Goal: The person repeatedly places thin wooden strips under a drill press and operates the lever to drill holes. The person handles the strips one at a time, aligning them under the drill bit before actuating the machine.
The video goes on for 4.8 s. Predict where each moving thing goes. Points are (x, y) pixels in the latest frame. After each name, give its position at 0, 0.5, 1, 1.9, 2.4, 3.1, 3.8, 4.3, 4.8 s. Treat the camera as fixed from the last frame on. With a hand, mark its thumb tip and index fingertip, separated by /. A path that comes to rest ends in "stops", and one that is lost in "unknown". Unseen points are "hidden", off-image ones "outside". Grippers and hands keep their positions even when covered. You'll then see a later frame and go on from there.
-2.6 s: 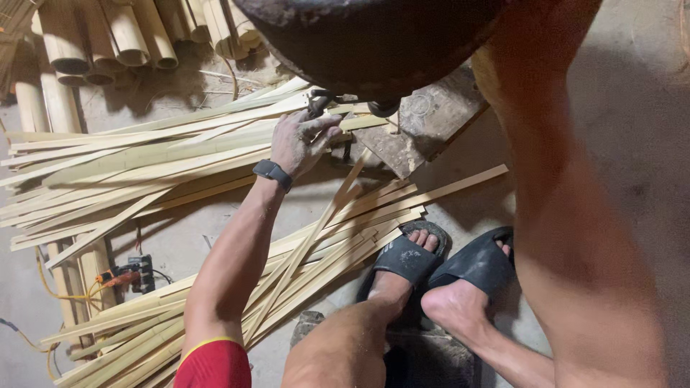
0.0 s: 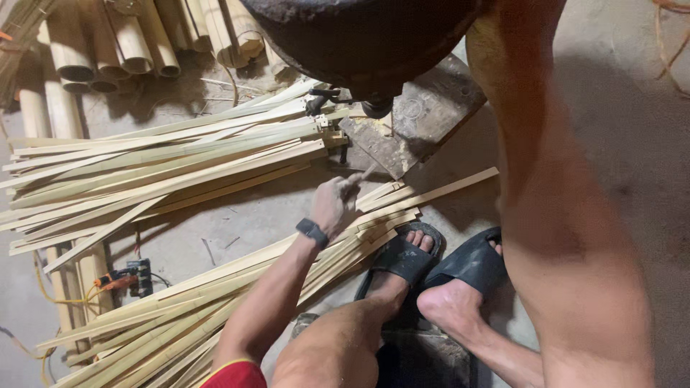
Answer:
thin bamboo strip: (275, 278) (191, 177) (191, 160) (192, 156) (190, 153) (182, 155) (154, 140) stops
thin bamboo strip: hidden hidden hidden hidden hidden hidden (236, 301) (199, 192) (198, 145)
drill press lever with black knob: hidden hidden hidden (520, 44) (499, 71) hidden hidden hidden hidden
left hand: (353, 191)/(356, 184) (303, 187)/(308, 178) (289, 144)/(292, 137) (307, 135)/(310, 129) (341, 123)/(339, 120) (338, 118)/(342, 115) (335, 222)/(332, 215) (333, 143)/(331, 137) (342, 121)/(342, 116)

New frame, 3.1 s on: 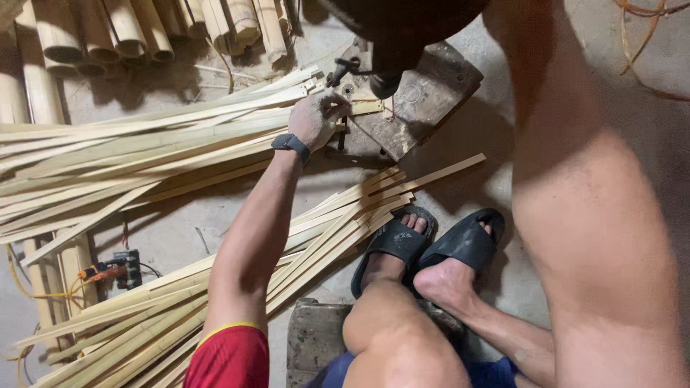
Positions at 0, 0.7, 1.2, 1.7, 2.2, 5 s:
thin bamboo strip: (194, 138) (165, 122) (165, 122) (165, 122) hidden hidden
thin bamboo strip: hidden (238, 293) (205, 180) (205, 131) (204, 118) hidden
left hand: (345, 108)/(349, 105) (337, 213)/(334, 206) (339, 133)/(338, 126) (350, 110)/(350, 105) (348, 99)/(352, 97) (348, 112)/(346, 112)
right hand: outside/(506, 5) (407, 283)/(414, 283) (459, 201)/(452, 205) (552, 6)/(519, 23) outside unknown

